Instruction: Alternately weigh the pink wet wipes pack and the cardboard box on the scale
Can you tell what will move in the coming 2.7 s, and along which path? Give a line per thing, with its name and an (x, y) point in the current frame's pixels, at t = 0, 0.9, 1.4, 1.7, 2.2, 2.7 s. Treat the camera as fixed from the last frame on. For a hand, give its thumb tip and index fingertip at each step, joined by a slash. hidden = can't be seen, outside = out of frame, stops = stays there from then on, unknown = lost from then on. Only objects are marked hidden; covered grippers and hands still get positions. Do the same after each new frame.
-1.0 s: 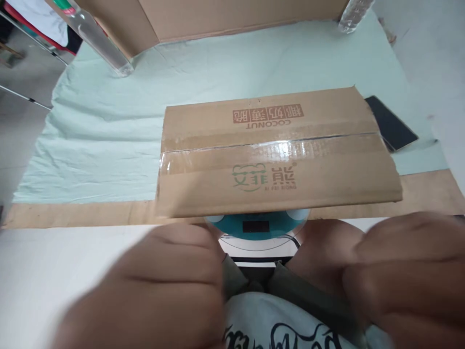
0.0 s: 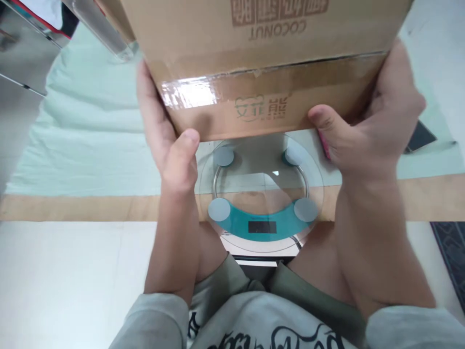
pink wet wipes pack: (327, 147) (327, 147) (291, 168) (276, 176) (257, 187) (259, 189)
coconut-print cardboard box: (265, 63) (256, 59) stops
left hand: (162, 160)/(135, 63) (185, 97)/(179, 96) (189, 115)/(189, 125) (189, 109)/(187, 126) (189, 119)/(189, 129) (212, 149)/(197, 152)
right hand: (312, 110)/(346, 34) (337, 107)/(370, 73) unknown

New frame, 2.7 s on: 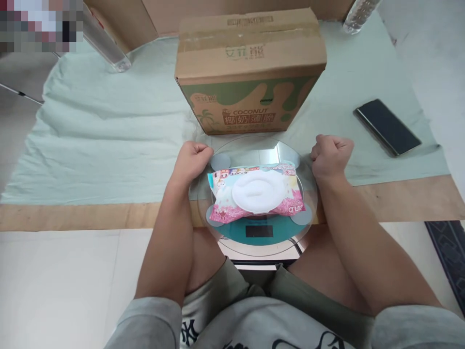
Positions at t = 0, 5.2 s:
coconut-print cardboard box: (249, 73) (265, 96)
left hand: (210, 156)/(195, 160) (210, 156)/(189, 85)
right hand: (318, 124)/(320, 152) (306, 116)/(337, 25)

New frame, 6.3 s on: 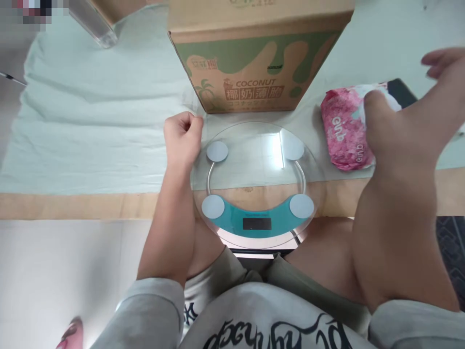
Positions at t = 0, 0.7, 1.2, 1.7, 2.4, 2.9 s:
pink wet wipes pack: (355, 126) (302, 152) (252, 176) (259, 179) stops
left hand: (203, 113)/(190, 134) (207, 127)/(201, 140) (207, 127)/(199, 140) (216, 132)/(201, 142) (213, 139)/(202, 140) (214, 142)/(208, 145)

